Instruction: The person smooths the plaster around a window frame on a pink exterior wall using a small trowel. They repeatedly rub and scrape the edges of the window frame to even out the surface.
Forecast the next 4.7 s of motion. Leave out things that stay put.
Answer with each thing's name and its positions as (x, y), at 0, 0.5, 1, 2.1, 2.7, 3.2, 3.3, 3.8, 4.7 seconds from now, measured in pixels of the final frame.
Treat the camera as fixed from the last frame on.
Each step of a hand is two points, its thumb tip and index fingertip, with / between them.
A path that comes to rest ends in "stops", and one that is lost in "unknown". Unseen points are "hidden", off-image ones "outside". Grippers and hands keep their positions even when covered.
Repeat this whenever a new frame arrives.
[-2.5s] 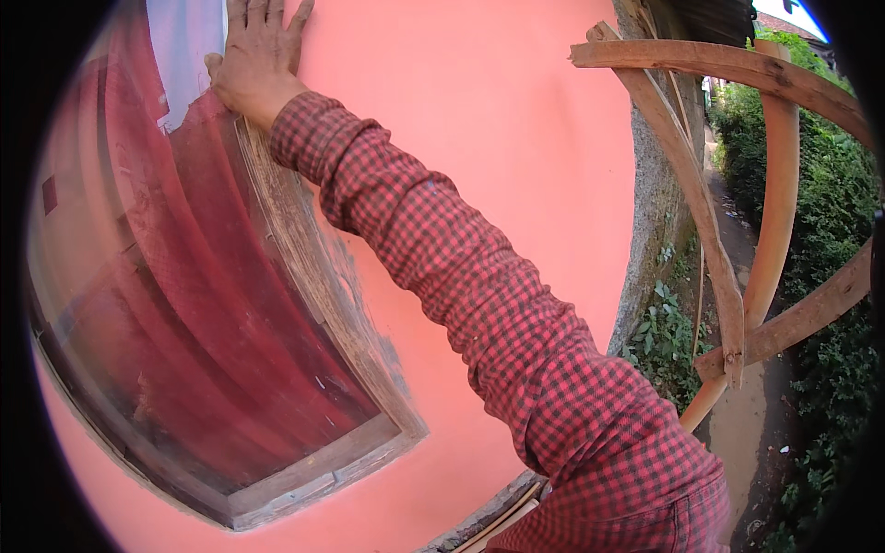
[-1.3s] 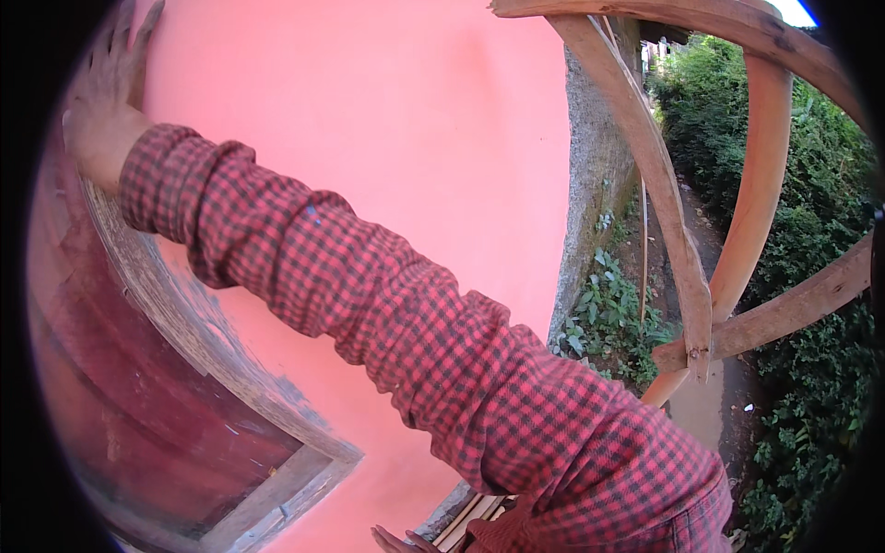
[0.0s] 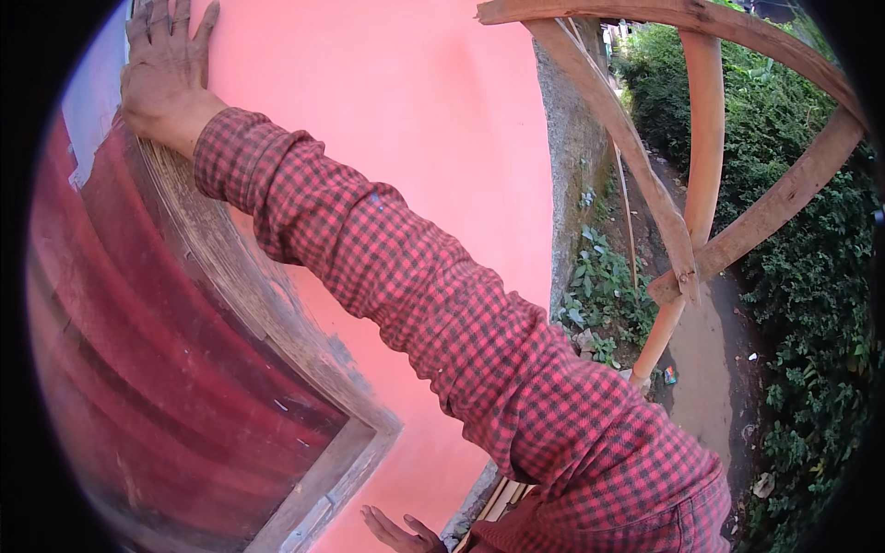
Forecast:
left hand: (406, 515)/(368, 508) (362, 464)/(323, 455) (339, 392)/(292, 385) (230, 321)/(171, 309) (251, 298)/(203, 271) (269, 303)/(220, 281) (270, 305)/(220, 282) (291, 305)/(235, 287) (331, 312)/(278, 287)

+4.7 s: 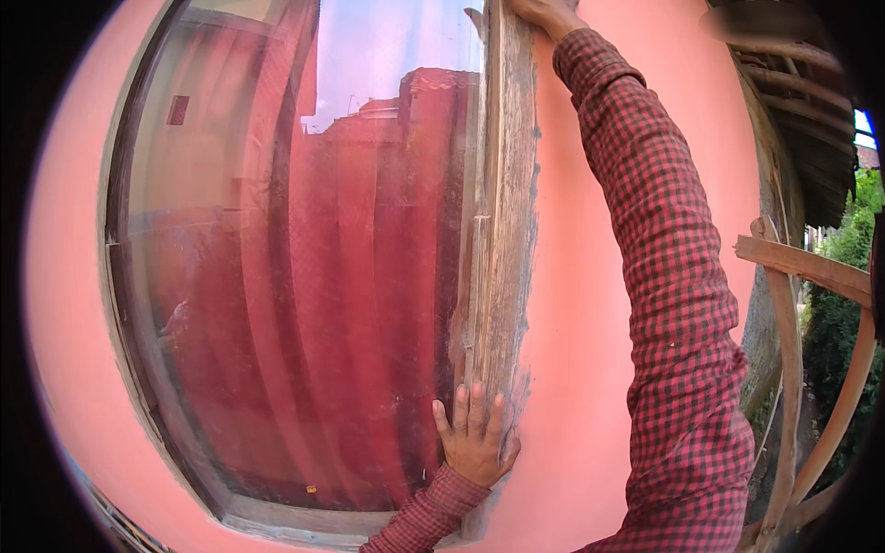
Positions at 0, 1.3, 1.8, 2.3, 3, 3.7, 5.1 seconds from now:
small piece of sandpaper: hidden hidden hidden hidden hidden (509, 302) (483, 444)
left hand: (511, 432)/(494, 395) (518, 433)/(503, 396) (521, 430)/(506, 394) (531, 429)/(520, 394) (506, 427)/(493, 387) outside outside
right hand: outside outside outside outside (489, 137)/(517, 75) (465, 346)/(514, 292) (452, 467)/(486, 442)

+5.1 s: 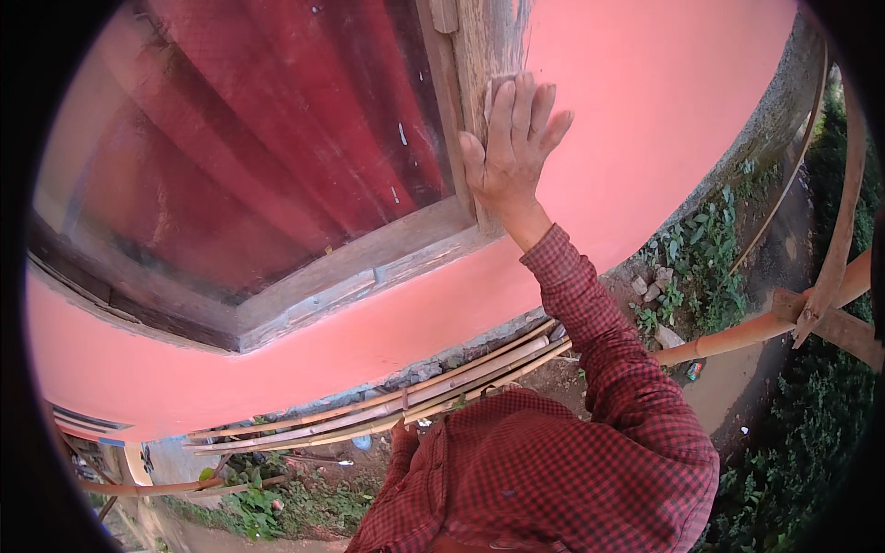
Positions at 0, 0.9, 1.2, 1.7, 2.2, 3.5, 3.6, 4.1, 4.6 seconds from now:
small piece of sandpaper: (501, 91) (504, 148) (505, 164) (491, 95) hidden hidden hidden (521, 56) (502, 72)
left hand: (413, 424)/(402, 417) (380, 436)/(373, 426) (378, 439)/(372, 430) (398, 435)/(393, 427) (415, 429)/(412, 426) (409, 452)/(410, 449) (411, 464)/(412, 459) (418, 447)/(419, 440) (429, 450)/(430, 443)
right hand: (464, 134)/(504, 85) (484, 129)/(501, 91) (486, 182)/(504, 152) (462, 129)/(489, 84) (507, 71)/(550, 23) (529, 130)/(565, 95) (505, 82)/(537, 39) (491, 93)/(522, 44) (489, 121)/(496, 80)

